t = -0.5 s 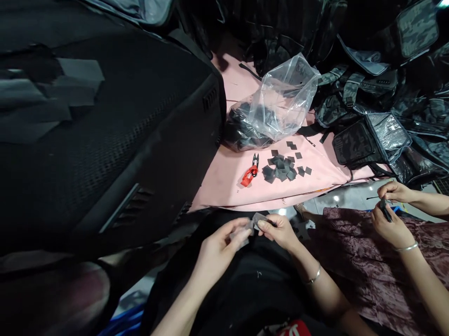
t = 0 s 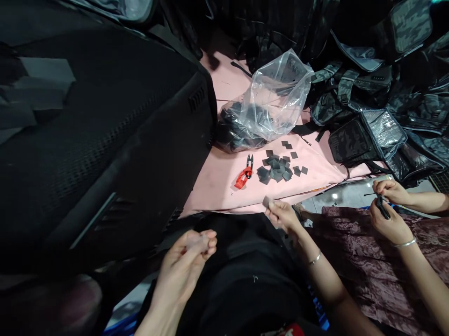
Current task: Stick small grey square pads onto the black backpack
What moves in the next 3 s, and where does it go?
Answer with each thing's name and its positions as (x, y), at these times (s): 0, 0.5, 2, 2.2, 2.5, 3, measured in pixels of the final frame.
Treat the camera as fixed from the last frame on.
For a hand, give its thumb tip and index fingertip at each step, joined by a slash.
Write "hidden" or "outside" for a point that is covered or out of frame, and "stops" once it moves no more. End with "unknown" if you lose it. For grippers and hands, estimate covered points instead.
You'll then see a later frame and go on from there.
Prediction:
stack of grey square pads: hidden hidden hidden hidden (266, 229) (260, 223)
left hand: (216, 238)/(202, 245) (211, 245)/(205, 249) (230, 237)/(223, 244) (238, 229)/(240, 234) (261, 223)/(259, 230) (236, 232)/(228, 237)

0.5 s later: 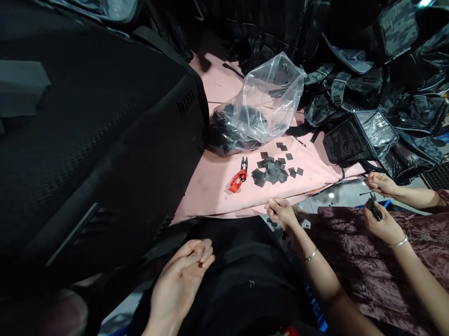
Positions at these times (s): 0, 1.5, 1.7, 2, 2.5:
stack of grey square pads: hidden hidden hidden (262, 234) (256, 227)
left hand: (205, 253)/(198, 258) (225, 244)/(218, 251) (234, 235)/(235, 240) (257, 228)/(255, 235) (232, 238)/(223, 243)

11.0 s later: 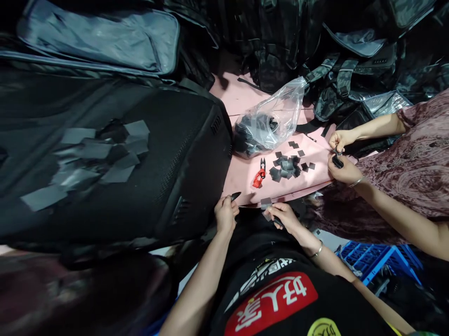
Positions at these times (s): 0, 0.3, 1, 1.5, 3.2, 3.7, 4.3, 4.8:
stack of grey square pads: (275, 219) (273, 220) (291, 221) (286, 224) (285, 215) (290, 213) (285, 195) (282, 197)
dark grey square pad: (235, 196) (238, 184) stops
right hand: (268, 207)/(265, 214) (266, 209)/(264, 216) (282, 207)/(280, 214) (279, 206)/(275, 218) (281, 206)/(281, 213) (283, 201)/(286, 209) (281, 184)/(282, 191) (282, 192)/(279, 189)

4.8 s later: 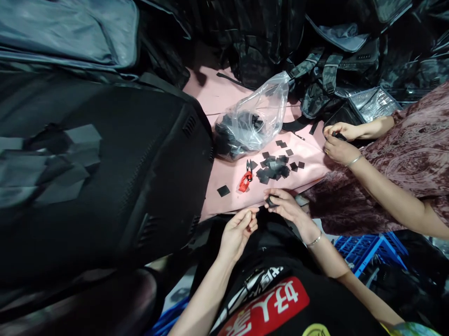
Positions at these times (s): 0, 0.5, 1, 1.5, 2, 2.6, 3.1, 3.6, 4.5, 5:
stack of grey square pads: (271, 202) (269, 222) (259, 226) (270, 224) (266, 226) (276, 218) (277, 224) (292, 216) (282, 219) (283, 218)
dark grey square pad: hidden hidden (249, 219) (236, 203) (225, 190) stops
left hand: (254, 214)/(256, 211) (260, 219)/(259, 222) (247, 213)/(246, 224) (230, 202)/(227, 214) (261, 216)/(261, 212) (253, 221)/(249, 221) (267, 209)/(265, 216) unknown
right hand: (270, 197)/(267, 193) (260, 222)/(263, 226) (251, 226)/(257, 229) (264, 205)/(260, 218) (259, 222)/(257, 205) (269, 210)/(269, 211) (266, 216)/(269, 220) (286, 200)/(284, 205) (273, 216)/(273, 210) (272, 222)/(273, 207)

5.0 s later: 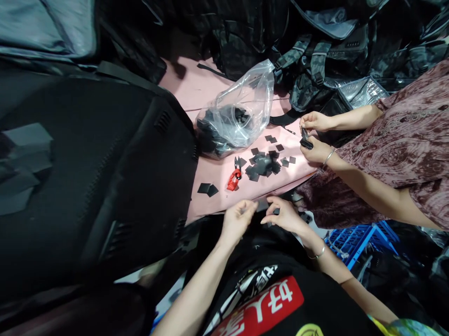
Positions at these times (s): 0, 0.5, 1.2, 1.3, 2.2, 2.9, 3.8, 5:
stack of grey square pads: (274, 216) (281, 209) (268, 219) (267, 221) (283, 216) (279, 208) (270, 207) (271, 206)
left hand: (258, 202)/(254, 209) (273, 201)/(273, 197) (237, 221)/(230, 229) (242, 224)/(237, 224) (266, 196)/(262, 200) (272, 196)/(270, 196) (260, 208)/(259, 204) (263, 200)/(261, 210)
right hand: (262, 221)/(263, 205) (275, 198)/(277, 196) (259, 212)/(261, 210) (257, 211)/(260, 212) (273, 207)/(270, 203) (273, 192)/(272, 191) (265, 202)/(266, 209) (262, 208)/(270, 211)

